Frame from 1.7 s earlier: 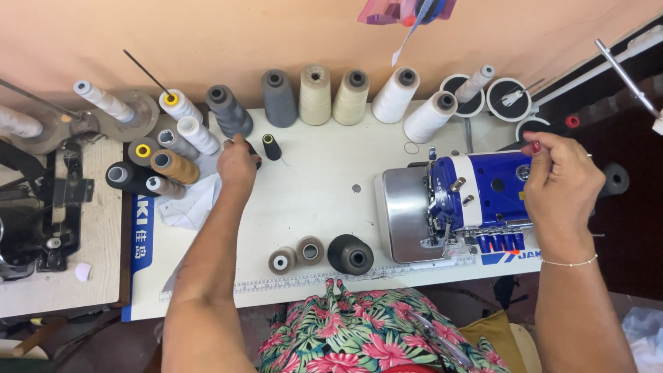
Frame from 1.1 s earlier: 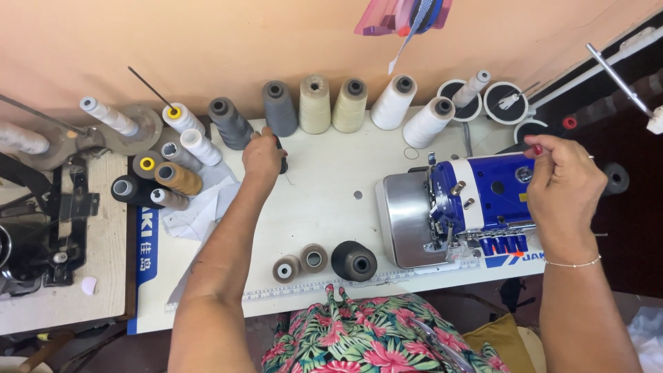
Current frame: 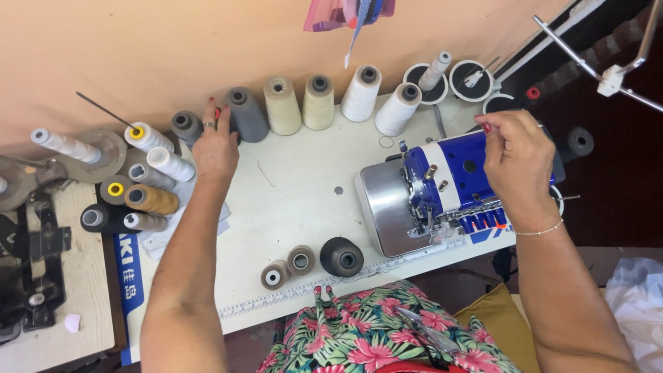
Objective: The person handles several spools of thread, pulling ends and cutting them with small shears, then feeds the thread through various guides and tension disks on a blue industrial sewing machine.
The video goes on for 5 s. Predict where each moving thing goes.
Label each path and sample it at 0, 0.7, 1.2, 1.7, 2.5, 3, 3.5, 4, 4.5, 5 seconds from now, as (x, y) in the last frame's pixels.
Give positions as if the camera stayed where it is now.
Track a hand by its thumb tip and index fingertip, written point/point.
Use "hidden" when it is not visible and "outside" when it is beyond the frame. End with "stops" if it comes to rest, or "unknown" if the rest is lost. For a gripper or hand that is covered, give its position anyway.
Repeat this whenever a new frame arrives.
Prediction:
large black thread cone: (341, 257) (341, 257) (341, 257) (341, 257) (341, 257) (341, 257) (353, 298) (259, 364) (81, 351) (169, 190)
beige thread cone: (282, 106) (282, 106) (282, 106) (282, 106) (282, 106) (282, 106) (282, 106) (282, 106) (282, 106) (278, 141)
left hand: (234, 135)/(226, 109) (496, 87)/(513, 73) (477, 89)/(506, 88) (473, 88)/(491, 86) (237, 210)/(237, 197) (278, 297)/(253, 279) (338, 362)/(306, 336) outside/(269, 326) outside/(100, 300) (160, 193)/(143, 166)
right hand: (492, 120)/(481, 119) (465, 144)/(446, 144) (333, 261)/(331, 239) (489, 116)/(496, 98) (369, 244)/(362, 224) (353, 293)/(339, 250) (358, 300)/(349, 257) (342, 342)/(328, 312) (271, 127)/(282, 101) (268, 145)/(289, 114)

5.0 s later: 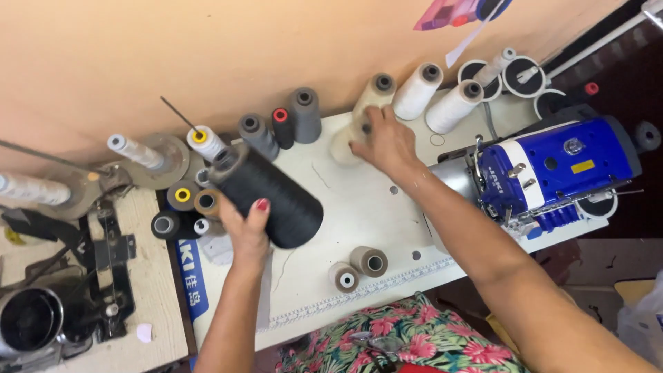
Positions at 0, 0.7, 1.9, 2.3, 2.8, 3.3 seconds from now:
large black thread cone: (267, 196) (352, 104) (343, 118) stops
beige thread cone: (350, 142) (399, 197) (406, 200) stops
light gray thread spool with white core: (344, 278) (344, 278) (344, 278) (331, 270) (409, 317) (555, 363)
left hand: (263, 199)/(240, 172) (357, 121)/(347, 81) (360, 292)/(331, 259) (334, 270)/(312, 257) (408, 322)/(386, 281) outside
right hand: (349, 147)/(369, 115) (405, 210)/(417, 180) (429, 282)/(421, 264) (442, 325)/(433, 310) (489, 349)/(467, 323) outside/(553, 346)

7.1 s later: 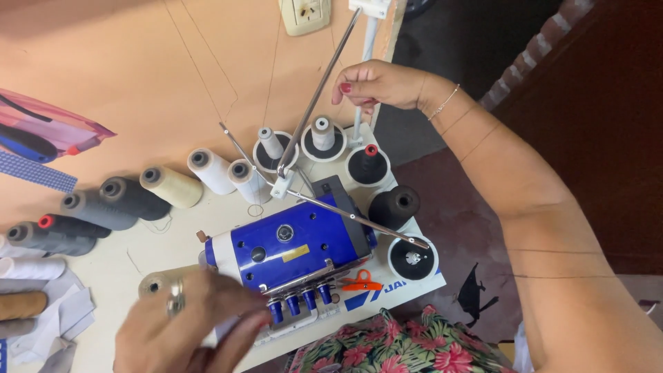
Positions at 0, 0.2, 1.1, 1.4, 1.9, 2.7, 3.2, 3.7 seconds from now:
left hand: (270, 306)/(262, 306) (322, 152)/(344, 136) (368, 38)/(375, 56) (382, 22)/(385, 34) (360, 59)/(364, 60) (358, 71)/(363, 62) (339, 66)/(357, 60) (352, 70)/(359, 63)
right hand: (341, 89)/(336, 104) (352, 79)/(356, 94) (405, 26)/(403, 22) (375, 69)/(376, 73) (371, 52)/(375, 55) (368, 69)/(372, 65) (374, 115)/(374, 115) (375, 83)/(362, 80)

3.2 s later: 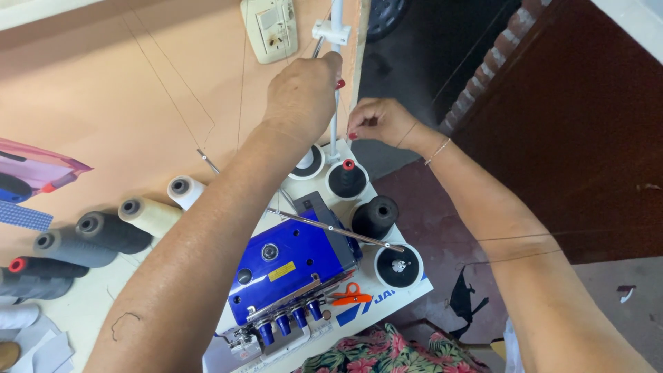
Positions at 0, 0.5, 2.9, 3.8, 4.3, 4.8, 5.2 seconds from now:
left hand: (311, 92)/(328, 85) (324, 94)/(330, 88) outside (357, 107)/(362, 112) (354, 173)/(362, 160) (364, 135)/(374, 94) (358, 108)/(361, 94)
right hand: (349, 134)/(348, 134) (347, 105)/(335, 102) unknown

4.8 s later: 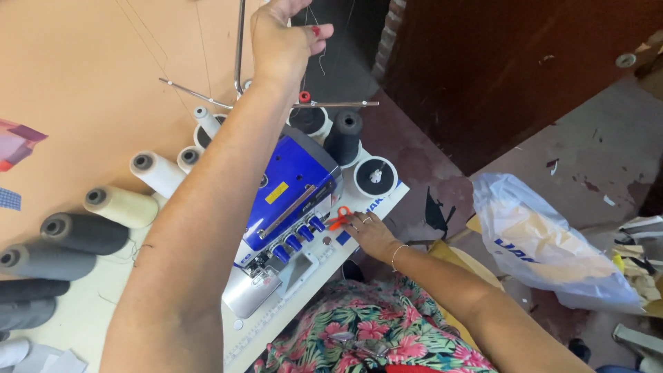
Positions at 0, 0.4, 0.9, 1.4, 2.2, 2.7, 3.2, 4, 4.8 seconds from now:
orange thread snips: (341, 219) (339, 228) (456, 102) (346, 28) (372, 1) (341, 19) (336, 8) (336, 1) (328, 4)
left hand: (314, 32)/outside (301, 5)/outside (299, 36)/(294, 1) (288, 59)/(296, 34) (294, 49)/(305, 27) (294, 48)/(301, 31) (308, 54)/(317, 65) (314, 44)/(319, 41) (320, 55)/(323, 55)
right hand: (359, 233)/(341, 222) (355, 229)/(334, 219) (453, 108)/(449, 94) (328, 52)/(311, 41) (336, 12)/(340, 13) (315, 53)/(317, 53) (310, 40)/(313, 42) (331, 31)/(313, 0) (326, 30)/(313, 10)

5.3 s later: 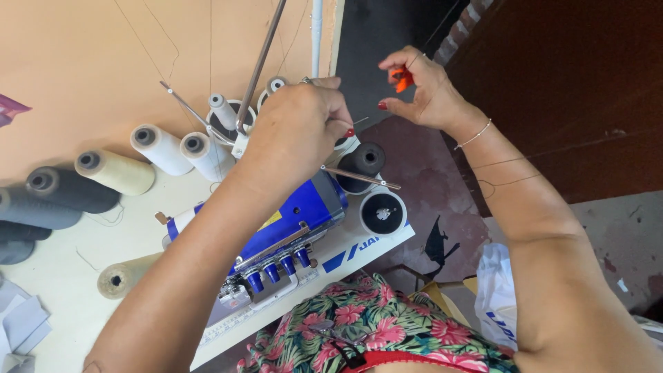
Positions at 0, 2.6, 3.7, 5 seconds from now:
orange thread snips: (402, 78) (390, 85) (368, 79) (520, 276)
slim black thread spool with red core: (335, 127) (335, 127) (355, 100) (557, 245)
right hand: (379, 106)/(382, 71) (372, 86)/(367, 90) (357, 90)/(354, 74) (496, 251)/(533, 231)

